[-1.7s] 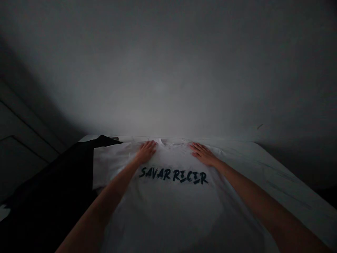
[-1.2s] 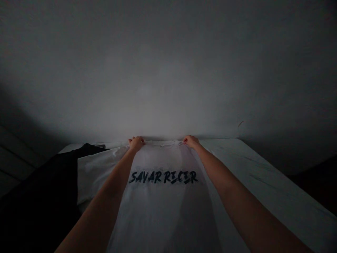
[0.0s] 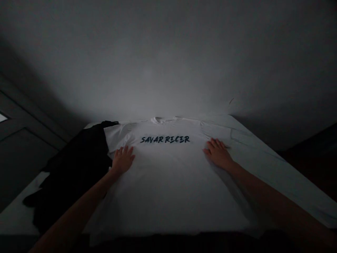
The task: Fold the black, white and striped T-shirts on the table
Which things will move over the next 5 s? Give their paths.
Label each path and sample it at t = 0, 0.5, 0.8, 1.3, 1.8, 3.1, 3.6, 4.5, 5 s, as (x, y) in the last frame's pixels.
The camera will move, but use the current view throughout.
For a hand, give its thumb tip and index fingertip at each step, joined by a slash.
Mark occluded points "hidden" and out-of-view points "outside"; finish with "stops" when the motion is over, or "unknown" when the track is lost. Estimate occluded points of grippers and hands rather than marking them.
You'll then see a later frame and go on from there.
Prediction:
white T-shirt with lettering: (168, 169) (168, 169) (166, 168) (170, 168) (167, 160) (176, 167) (178, 168) (180, 166) (182, 166)
left hand: (137, 154)/(136, 147) (128, 189)/(128, 174) (104, 218)/(103, 202) (132, 146)/(128, 140) (129, 150)/(126, 144) (151, 189)/(156, 181) (158, 194)/(164, 184) (156, 209)/(164, 198) (165, 204)/(171, 198)
right hand: (201, 148)/(201, 141) (204, 200)/(195, 181) (235, 215)/(227, 195) (134, 140)/(133, 140) (112, 132)/(108, 132) (161, 117)/(162, 116) (165, 118)/(165, 118) (171, 120)/(170, 121) (168, 126)/(169, 126)

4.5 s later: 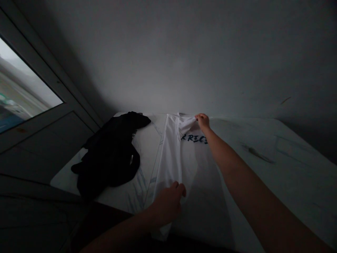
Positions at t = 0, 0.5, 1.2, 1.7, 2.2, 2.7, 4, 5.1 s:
white T-shirt with lettering: (203, 169) (203, 169) (200, 165) (194, 163) (197, 169) (204, 169) (205, 178) (195, 162)
left hand: (174, 205)/(184, 197) (187, 205)/(193, 200) (169, 115)/(174, 114) (170, 115)/(170, 115) (174, 121)/(177, 119) (173, 157)/(180, 150) (146, 236)/(158, 232) (175, 122)/(173, 116)
right hand: (197, 117)/(195, 119) (192, 124)/(194, 123) (191, 134)/(188, 134) (197, 123)/(197, 123) (171, 136)/(171, 130) (160, 194)/(157, 170) (180, 240)/(169, 234) (198, 124)/(201, 118)

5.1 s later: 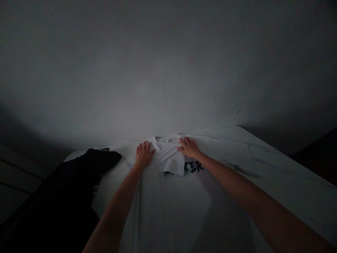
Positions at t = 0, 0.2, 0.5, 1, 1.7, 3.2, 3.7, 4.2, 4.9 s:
white T-shirt with lettering: (187, 197) (187, 201) (185, 205) (186, 201) (201, 193) (205, 205) (187, 206) (190, 214) (192, 231)
left hand: (153, 150)/(149, 143) (154, 151)/(151, 145) (162, 156)/(159, 148) (165, 158)/(163, 147) (188, 152)/(190, 150) (186, 128)/(187, 130) (170, 141)/(166, 138) unknown
right hand: (178, 148)/(179, 140) (179, 151)/(182, 145) (178, 173)/(176, 171) (169, 165)/(169, 158) unknown

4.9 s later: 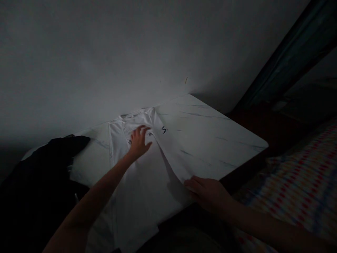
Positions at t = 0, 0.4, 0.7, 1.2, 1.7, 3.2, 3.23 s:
white T-shirt with lettering: (146, 163) (149, 165) (151, 167) (151, 165) (150, 164) (149, 153) (149, 153)
left hand: (150, 143)/(148, 131) (192, 202)/(191, 198) (194, 206)/(193, 204) (197, 215)/(198, 213) (197, 221)/(191, 215) (129, 122)/(128, 122) (129, 122)/(128, 122)
right hand: (193, 190)/(185, 186) (199, 201)/(196, 196) (211, 202)/(207, 203) (216, 203)/(209, 201) (218, 193)/(211, 191) (149, 115)/(151, 111) (149, 115)/(151, 112)

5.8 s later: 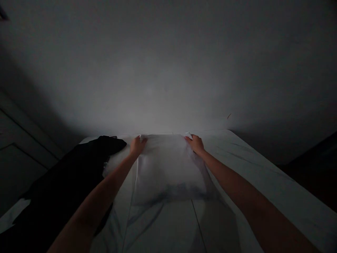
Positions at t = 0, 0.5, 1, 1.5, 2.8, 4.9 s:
white T-shirt with lettering: (170, 169) (166, 161) (169, 166) (171, 170) (160, 168) (209, 152)
left hand: (146, 140)/(145, 141) (146, 145)/(144, 145) (161, 158)/(158, 150) (145, 144)/(144, 140) (146, 144)/(147, 142) (161, 160)/(160, 154)
right hand: (186, 138)/(187, 139) (187, 141)/(190, 141) (178, 157)/(179, 149) (190, 147)/(191, 145) (187, 140)/(190, 140) unknown

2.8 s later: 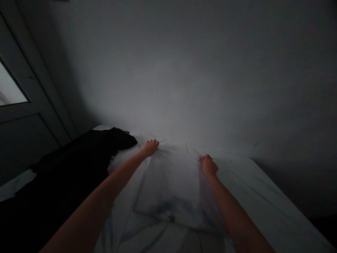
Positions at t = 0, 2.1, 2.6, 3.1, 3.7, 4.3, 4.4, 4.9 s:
white T-shirt with lettering: (176, 188) (253, 194) stops
black T-shirt with white neck label: (79, 183) (79, 183) (76, 194) (106, 200) (146, 222) outside outside outside
left hand: (157, 148)/(159, 146) (170, 171)/(171, 164) (96, 154)/(104, 152) (167, 222)/(167, 211) (158, 176)/(157, 170) (175, 219)/(159, 199) (181, 252)/(155, 214) (126, 215)/(101, 181)

